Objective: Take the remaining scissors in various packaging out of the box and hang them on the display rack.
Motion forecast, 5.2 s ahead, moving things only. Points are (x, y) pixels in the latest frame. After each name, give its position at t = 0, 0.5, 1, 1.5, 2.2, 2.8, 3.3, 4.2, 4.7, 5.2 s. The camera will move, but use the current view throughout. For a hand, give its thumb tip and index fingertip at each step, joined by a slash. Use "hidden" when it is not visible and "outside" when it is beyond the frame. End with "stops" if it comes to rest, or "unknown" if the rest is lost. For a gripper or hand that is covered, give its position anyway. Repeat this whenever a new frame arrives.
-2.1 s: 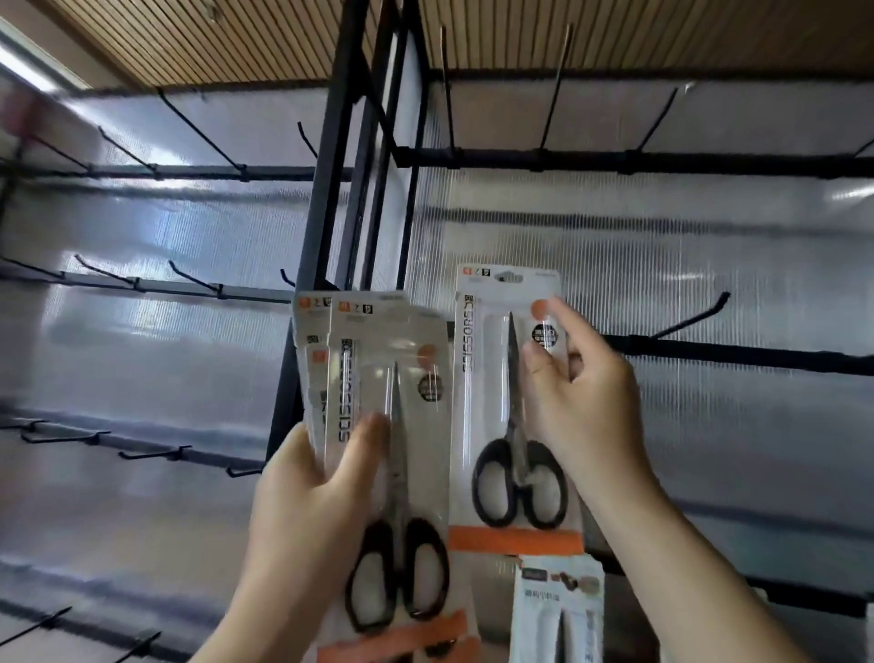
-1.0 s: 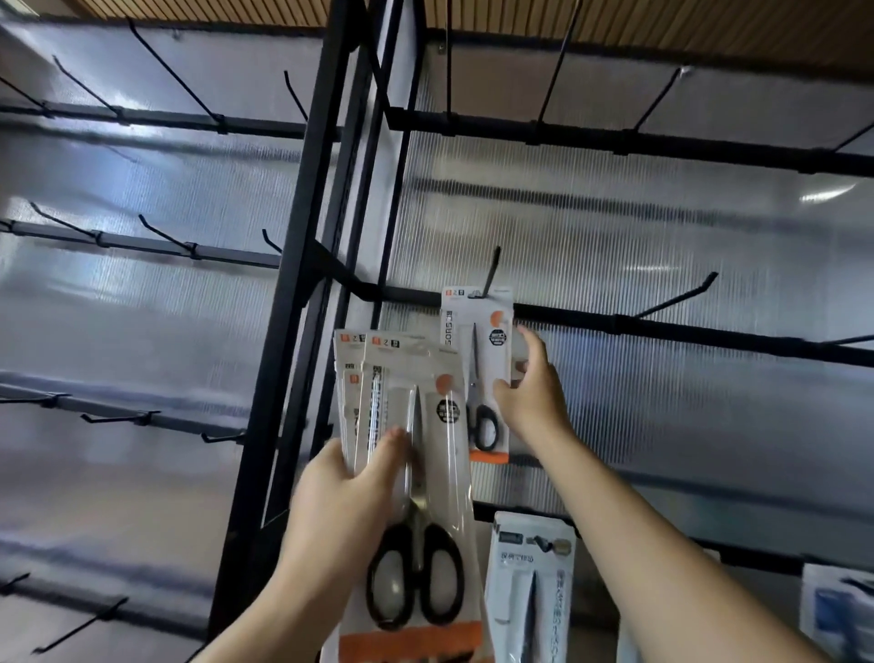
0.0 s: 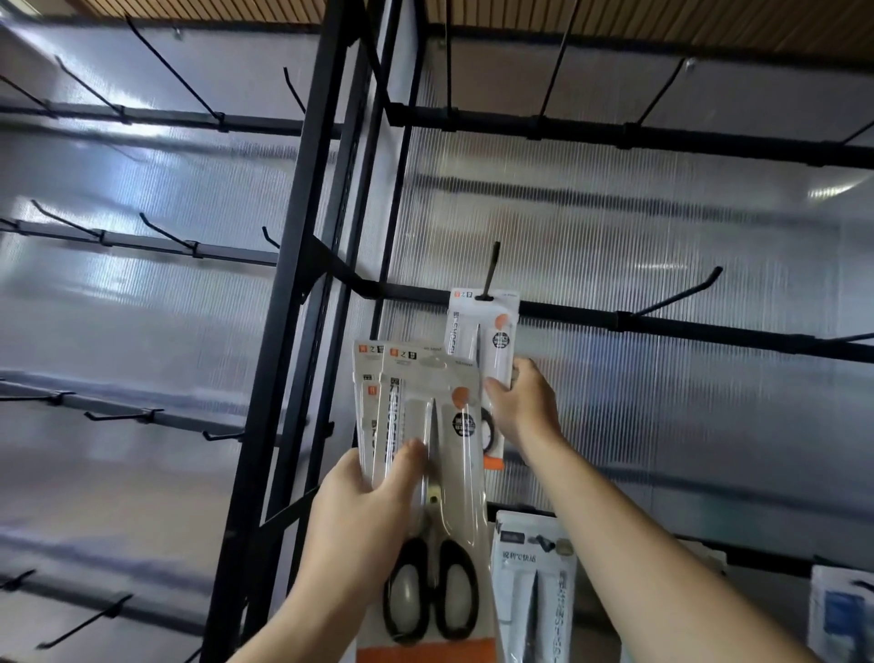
black scissors in white-orange pack: (432, 506) (454, 522) (494, 451) (519, 353) (486, 381) (503, 344) (503, 344) hidden hidden hidden
black scissors in white-orange pack: hidden outside (417, 529) (424, 482) (395, 491) (419, 500) (453, 469) (490, 374) (496, 381) (477, 381)
black scissors in white-orange pack: hidden hidden hidden (415, 287) (381, 308) (405, 329) (403, 374) (371, 426) (385, 429) (386, 449)
left hand: (411, 436)/(423, 462) (432, 430)/(425, 461) (410, 405)/(419, 427) (402, 368)/(409, 392) (376, 380)/(372, 427) (400, 383)/(398, 418) (392, 371)/(398, 432) (340, 375)/(339, 433) (351, 371)/(356, 428) (356, 389)/(359, 444)
right hand: (491, 377)/(498, 370) (434, 479)/(461, 425) (490, 411)/(501, 381) (530, 334)/(542, 275) (509, 363)/(513, 315) (439, 409)/(454, 378) (458, 402)/(481, 384) (500, 309)/(519, 285) (500, 315)/(513, 297) (481, 337)/(514, 323)

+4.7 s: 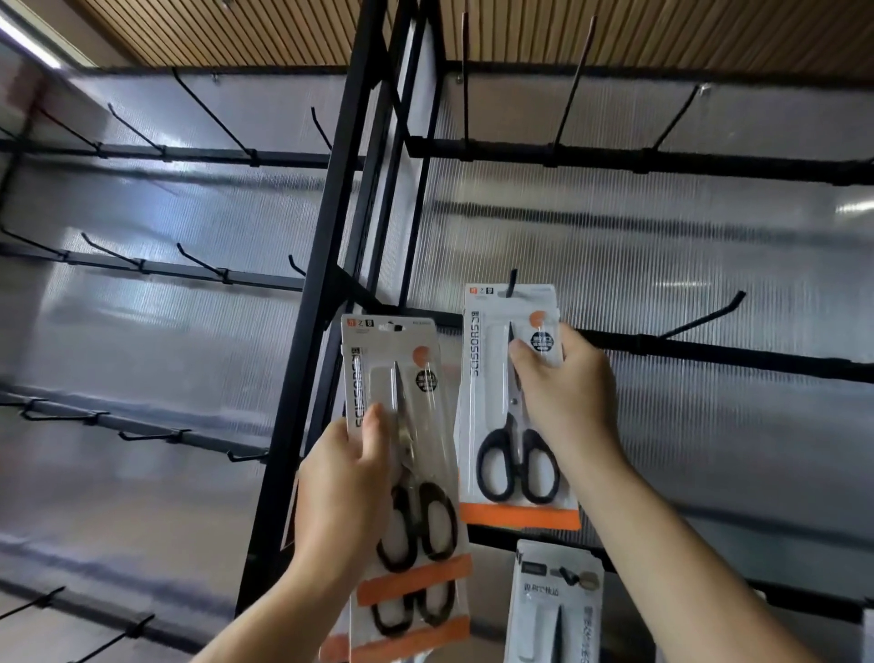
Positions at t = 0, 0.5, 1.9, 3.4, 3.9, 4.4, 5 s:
black scissors in white-orange pack: (515, 406) (496, 405) hidden hidden hidden hidden hidden
black scissors in white-orange pack: (406, 458) (406, 477) (505, 374) (537, 350) (537, 350) (537, 350) hidden
black scissors in white-orange pack: (410, 618) (404, 635) (425, 489) (458, 479) (473, 457) (476, 442) (511, 387)
black scissors in white-orange pack: hidden hidden hidden hidden hidden (406, 365) (405, 430)
left hand: (372, 397)/(376, 453) (377, 413)/(379, 468) (382, 374)/(395, 428) (423, 368)/(421, 423) (416, 386)/(453, 401) (395, 366)/(424, 402) (343, 347)/(368, 391)
right hand: (518, 341)/(531, 322) (500, 361)/(533, 347) (503, 349)/(543, 307) (452, 410)/(487, 369) (470, 399)/(500, 359) (496, 378)/(514, 344) (528, 325)/(545, 301)

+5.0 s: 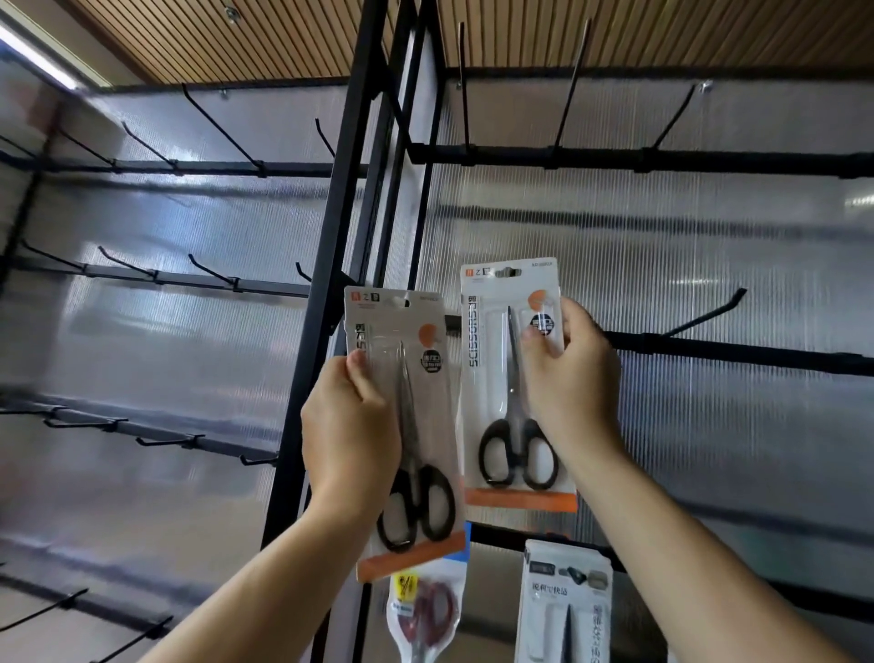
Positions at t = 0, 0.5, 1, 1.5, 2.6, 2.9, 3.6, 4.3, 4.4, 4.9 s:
black scissors in white-orange pack: (408, 431) (418, 433) (432, 438) (483, 406) (504, 404) (505, 394) (489, 478) stops
left hand: (347, 350)/(372, 392) (358, 348)/(383, 392) (384, 349)/(407, 390) (432, 324)/(458, 362) (493, 374)/(490, 334) (488, 395)/(477, 328) outside outside outside outside
right hand: (529, 326)/(545, 302) (535, 328)/(535, 315) (525, 361)/(544, 347) (501, 331)/(532, 292) (497, 361)/(525, 313) (491, 382)/(530, 318) outside outside outside unknown

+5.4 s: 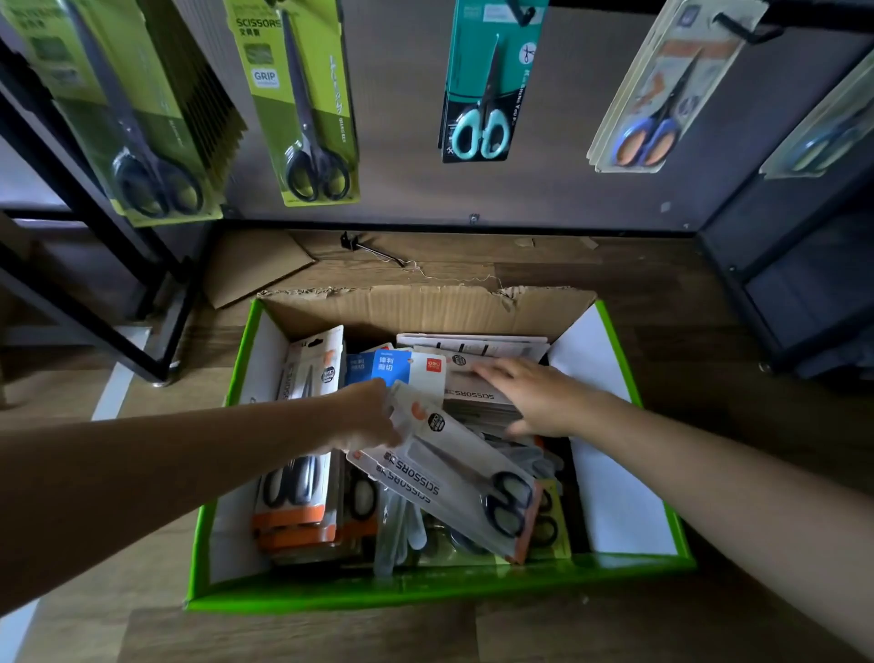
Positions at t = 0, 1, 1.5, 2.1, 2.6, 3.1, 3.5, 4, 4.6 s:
black scissors in white-orange pack: hidden (467, 339) (429, 388) (454, 357) (451, 242) outside hidden hidden hidden
black scissors in white-orange pack: (457, 468) (417, 444) (372, 430) (412, 408) (329, 167) hidden hidden hidden hidden
left hand: (407, 439)/(397, 419) (390, 403)/(383, 394) (385, 319)/(407, 383) (400, 316)/(406, 308) (423, 218)/(445, 242) outside unknown
right hand: (502, 435)/(476, 362) (505, 361)/(503, 346) (437, 440)/(430, 369) (432, 364)/(440, 294) (432, 223)/(458, 189) outside unknown

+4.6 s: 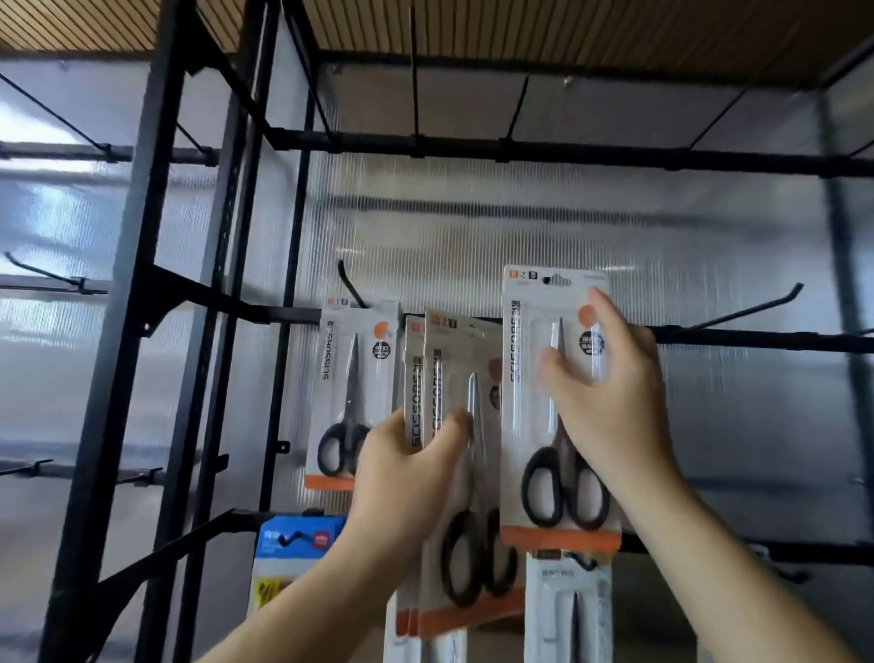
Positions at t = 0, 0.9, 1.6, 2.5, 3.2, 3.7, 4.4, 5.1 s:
black scissors in white-orange pack: (557, 407) (517, 400) (543, 329) (543, 329) hidden hidden hidden hidden
black scissors in white-orange pack: (467, 472) (447, 447) (509, 440) (536, 401) (515, 390) (510, 391) (499, 393) (499, 393)
black scissors in white-orange pack: hidden hidden (433, 350) (446, 445) (462, 439) (528, 406) (555, 390) (558, 385)
black scissors in white-orange pack: hidden hidden (409, 357) (390, 368) (400, 370) (457, 380) (444, 422) (462, 427)
left hand: (465, 403)/(449, 439) (437, 392)/(423, 421) (455, 353)/(471, 395) (426, 365)/(426, 411) (437, 355)/(410, 409) (469, 326)/(488, 371) (427, 347)/(429, 398) (447, 351)/(456, 401)
right hand: (549, 353)/(583, 292) (511, 370)/(534, 321) (497, 377)/(520, 349) (530, 361)/(540, 319) (530, 357)/(533, 337) (513, 355)/(547, 293) (547, 345)/(570, 294) (553, 332)/(576, 267)

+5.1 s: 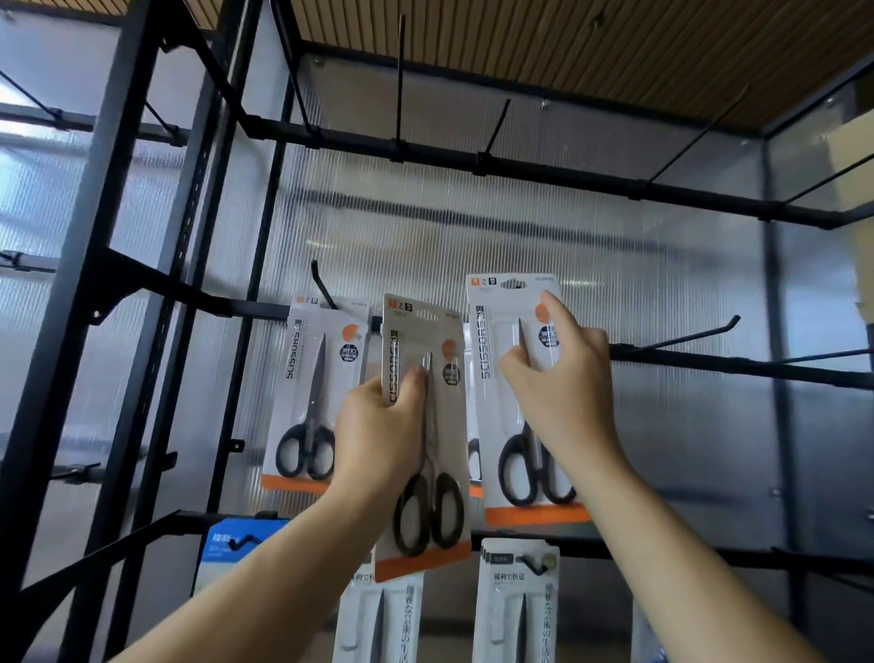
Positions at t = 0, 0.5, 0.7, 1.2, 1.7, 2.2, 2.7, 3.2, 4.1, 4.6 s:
black scissors in white-orange pack: (520, 399) (501, 415) (492, 413) (482, 428) (470, 447) (454, 472) (454, 472) (454, 472) hidden hidden
black scissors in white-orange pack: (426, 435) (420, 450) (426, 445) (465, 422) (529, 415) (522, 402) (520, 397) (505, 417) (482, 410) hidden
left hand: (416, 360)/(421, 409) (414, 372)/(412, 421) (420, 370)/(405, 424) (458, 350)/(461, 405) (512, 343)/(488, 284) (509, 334)/(491, 280) (502, 335)/(500, 276) (482, 363)/(480, 305) (511, 589)/(488, 487) outside
right hand: (518, 347)/(544, 287) (496, 367)/(517, 325) (481, 383)/(507, 332) (524, 327)/(505, 328) (554, 307)/(574, 274) (550, 306)/(545, 287) (554, 303)/(549, 280) (506, 346)/(523, 309) (501, 582)/(515, 499) outside

